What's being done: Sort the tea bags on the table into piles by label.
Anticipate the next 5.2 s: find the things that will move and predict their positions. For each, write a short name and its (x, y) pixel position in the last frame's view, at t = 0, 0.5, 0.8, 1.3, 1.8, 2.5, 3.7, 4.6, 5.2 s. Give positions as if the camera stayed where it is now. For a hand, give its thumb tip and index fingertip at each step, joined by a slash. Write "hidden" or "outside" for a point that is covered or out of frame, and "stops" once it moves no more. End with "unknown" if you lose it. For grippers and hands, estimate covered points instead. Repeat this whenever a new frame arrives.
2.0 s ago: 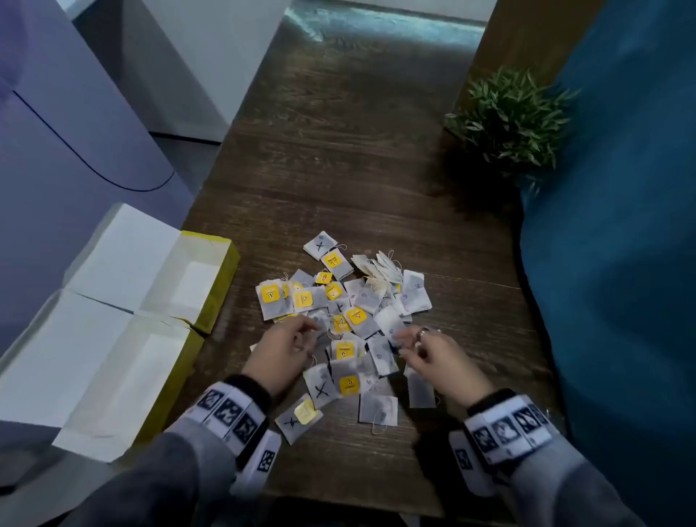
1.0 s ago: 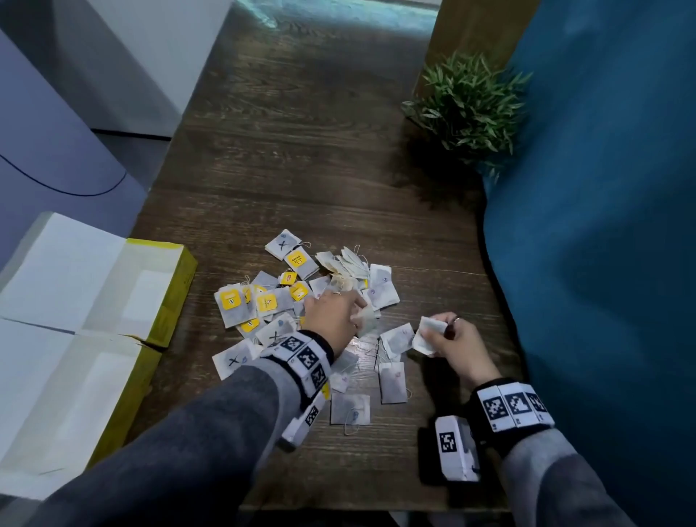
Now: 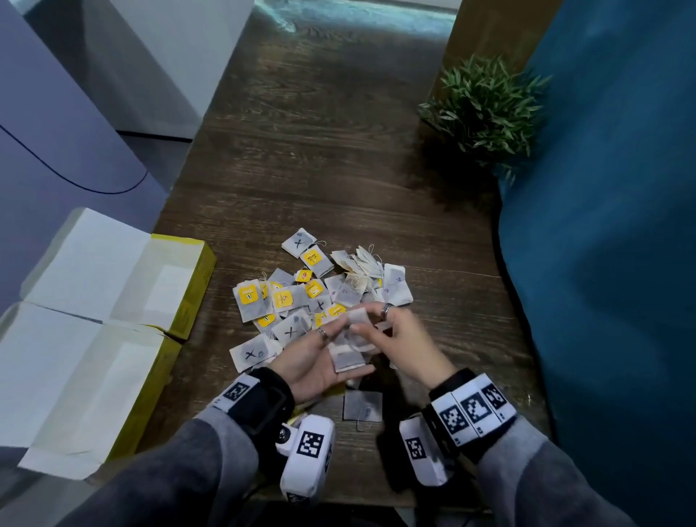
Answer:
white tea bag: (359, 324) (354, 370) (346, 394) (299, 411) (284, 382) (289, 341) (274, 341) (380, 249) (421, 210)
white tea bag: (346, 354) (325, 394) (314, 413) (267, 429) (252, 409) (276, 376) (242, 375) (360, 262) (403, 218)
white tea bag: (401, 374) (396, 366) (412, 343) (339, 375) (340, 368) hidden (346, 361) (437, 295) (451, 217)
left hand: (349, 314)/(369, 318) (345, 372)/(353, 348) (335, 400)/(349, 386) (276, 409)/(294, 404) (274, 382)/(287, 366) (308, 342)/(308, 321) (261, 339)/(270, 323) (381, 245)/(384, 228) (414, 189)/(418, 190)
right hand: (351, 325)/(345, 315) (387, 372)/(388, 345) (401, 338)/(409, 339) (297, 347)/(287, 319) (293, 326)/(294, 324) (310, 368)/(308, 360) (343, 355)/(340, 357) (411, 246)/(416, 238) (476, 193)/(473, 201)

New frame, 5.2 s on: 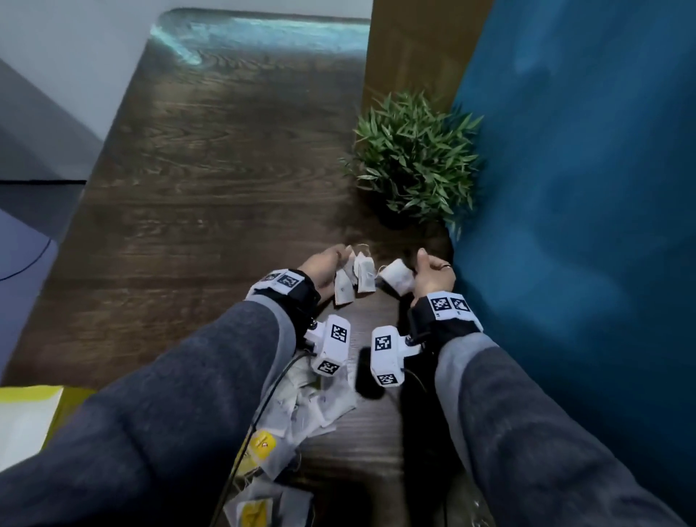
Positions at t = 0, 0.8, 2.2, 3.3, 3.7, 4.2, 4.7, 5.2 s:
bunch of white tea bags: hidden (301, 360) (282, 337) (208, 362) (339, 309) (367, 313) stops
bunch of white tea bags: hidden (337, 381) (366, 372) (321, 348) (408, 312) (411, 303) stops
left hand: (348, 252)/(355, 248) (308, 370)/(301, 351) (274, 349)/(272, 346) (183, 361)/(216, 352) (328, 299)/(345, 302) (277, 342)/(284, 337) (265, 399)/(265, 383) (249, 416)/(225, 438)
right hand: (420, 247)/(418, 258) (328, 410)/(333, 383) (359, 380)/(364, 352) (304, 356)/(312, 352) (406, 313)/(398, 302) (383, 336)/(377, 322) (321, 415)/(326, 394) (334, 413)/(339, 394)

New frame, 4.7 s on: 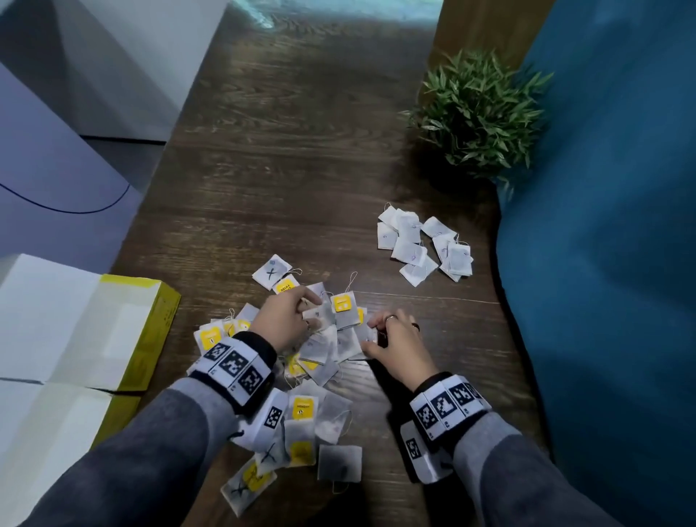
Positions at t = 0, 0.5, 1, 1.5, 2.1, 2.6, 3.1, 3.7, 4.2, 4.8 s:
white tea bag: (319, 346) (312, 339) (318, 344) (279, 311) (280, 330) (261, 340) (227, 334) (237, 347) (276, 355) (328, 273)
white tea bag: hidden (373, 352) (378, 345) (354, 352) (369, 327) (279, 347) (243, 336) (254, 348) (294, 375) (350, 291)
white tea bag: hidden hidden hidden hidden hidden hidden (314, 313) (313, 319) (297, 362) (345, 277)
white tea bag: (334, 417) (334, 417) (334, 417) (334, 417) (334, 417) (334, 417) (334, 417) (334, 417) (332, 412) (424, 304)
left hand: (317, 318)/(319, 305) (305, 327)/(285, 339) (313, 335)/(307, 337) (271, 304)/(257, 309) (291, 328)/(304, 310) (268, 334)/(277, 310) (227, 326)/(236, 306) (240, 334)/(248, 319) (291, 356)/(293, 333) (342, 279)/(348, 264)
right hand: (363, 342)/(368, 327) (376, 341)/(381, 327) (381, 341)/(381, 338) (353, 355)/(356, 354) (364, 326)/(377, 314) (308, 301)/(299, 308) (313, 323)/(323, 309) (317, 321)/(318, 314) (326, 404)/(340, 380) (424, 314)/(439, 313)

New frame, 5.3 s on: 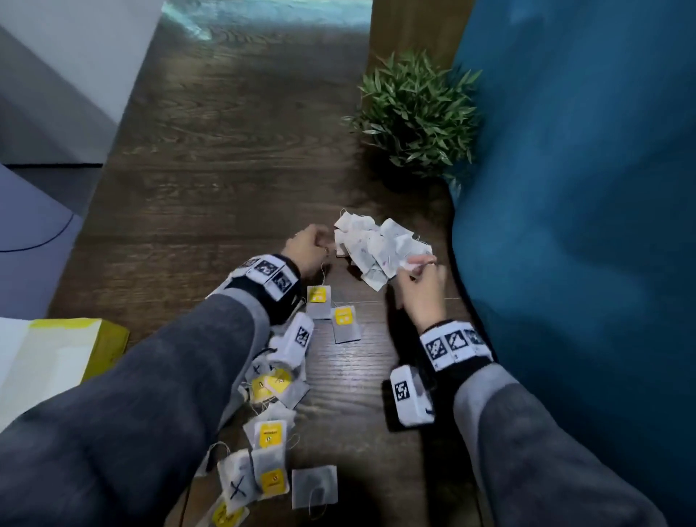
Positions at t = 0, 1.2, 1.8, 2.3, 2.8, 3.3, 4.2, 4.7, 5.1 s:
white tea bag: (413, 256) (403, 267) (403, 267) hidden hidden hidden hidden hidden hidden
tea bag with yellow tag: (319, 302) (234, 357) (286, 371) (382, 302) (407, 279) (407, 279) hidden hidden hidden
tea bag with yellow tag: (346, 323) (326, 339) (287, 405) (385, 308) (410, 283) (410, 283) hidden hidden hidden
white tea bag: (257, 319) (257, 319) (257, 319) (284, 302) (286, 295) (235, 316) (347, 295) (404, 274) (402, 283)
white tea bag: hidden hidden hidden (292, 355) (292, 352) (298, 354) (364, 293) (411, 272) (409, 286)
left hand: (334, 247)/(328, 235) (221, 283)/(275, 284) (271, 327)/(283, 308) (271, 284)/(285, 260) (285, 292)/(284, 286) (230, 308)/(239, 303) (313, 305)/(324, 289) (211, 323)/(222, 308) (198, 362)/(203, 337)
right hand: (400, 269)/(403, 267) (332, 353)/(326, 346) (277, 378)/(282, 372) (380, 290)/(385, 286) (294, 358)/(289, 326) (297, 360)/(301, 345) (357, 290)/(365, 286) (400, 292)/(411, 258) (296, 349)/(308, 341)

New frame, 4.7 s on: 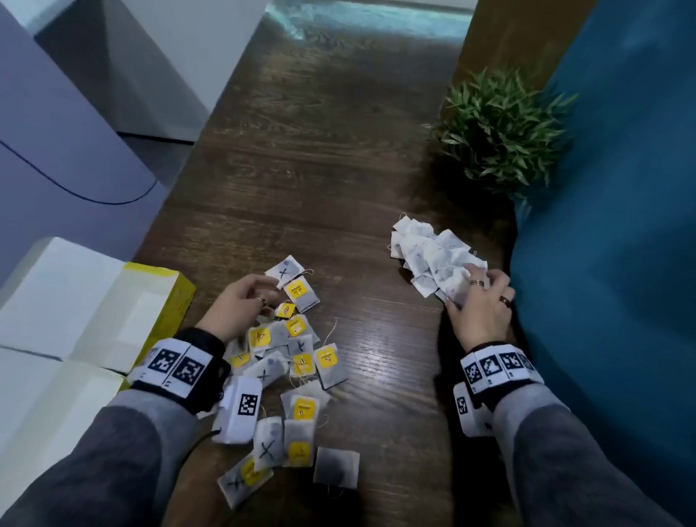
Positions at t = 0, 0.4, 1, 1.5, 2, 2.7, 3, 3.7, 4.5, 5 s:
tea bag with yellow tag: (329, 365) (329, 365) (335, 356) (323, 347) (391, 272) (418, 262) (418, 262) (418, 262) (418, 262) hidden
tea bag marked X: (268, 369) (268, 369) (273, 351) (275, 341) (266, 347) (218, 318) (211, 324) (229, 326) (247, 303) (250, 300)
tea bag marked X: (285, 271) (285, 271) (285, 271) (285, 271) (285, 271) (283, 274) (304, 263) (318, 299) (296, 331) (409, 291)
tea bag with yellow tag: (301, 292) (301, 292) (301, 292) (301, 292) (301, 292) (301, 292) (301, 292) (314, 311) (265, 309) (401, 273)
left hand: (269, 295)/(280, 283) (251, 328)/(258, 306) (269, 348)/(270, 343) (267, 337)/(284, 316) (264, 346)/(278, 328) (198, 319)/(224, 293) (210, 311)/(219, 299) (226, 319)/(238, 303) (268, 308)/(267, 275) (245, 299)/(260, 277)
right hand: (448, 303)/(465, 271) (341, 335)/(351, 331) (352, 363)/(336, 360) (327, 355)/(327, 352) (384, 285)/(393, 289) (279, 284)/(277, 260) (295, 268)/(302, 258) (310, 304)/(314, 297) (286, 329)/(291, 330) (396, 284)/(408, 284)

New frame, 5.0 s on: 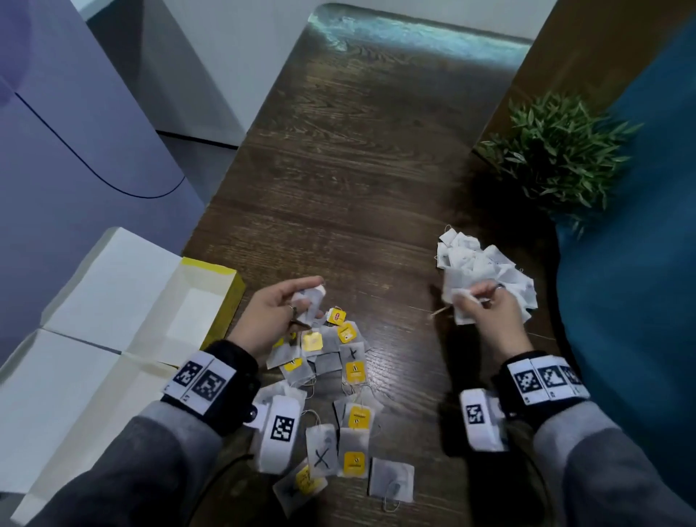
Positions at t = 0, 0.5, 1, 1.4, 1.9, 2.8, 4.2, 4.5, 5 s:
tea bag marked X: (309, 303) (293, 333) (275, 344) (265, 337) (297, 363) (224, 359) (305, 235) stops
tea bag marked X: (465, 304) (341, 330) (293, 343) (281, 333) (265, 341) (232, 357) (313, 230) stops
tea bag marked X with yellow tag: (353, 364) (353, 364) (353, 364) (355, 369) (332, 345) (237, 360) (309, 233) stops
tea bag marked X: (268, 402) (268, 402) (268, 402) (268, 402) (265, 404) (258, 408) (347, 229) stops
tea bag with yellow tag: hidden hidden hidden hidden hidden (354, 344) (354, 344) (354, 344) (369, 330)
tea bag with yellow tag: hidden hidden hidden hidden hidden (313, 318) (313, 318) (313, 318) (310, 292)
left hand: (307, 302)/(323, 281) (284, 322)/(298, 312) (287, 337)/(292, 320) (275, 325)/(283, 316) (305, 336)/(326, 339) (239, 347)/(248, 333) (301, 245)/(294, 218) (309, 304)/(313, 284) (310, 295)/(309, 292)
right hand: (452, 296)/(467, 297) (334, 327)/(343, 326) (338, 314)/(331, 317) (356, 369)/(362, 355) (346, 348)/(348, 359) (262, 406)/(262, 383) (359, 241)/(363, 233) (342, 343)/(350, 313) (369, 337)/(370, 337)

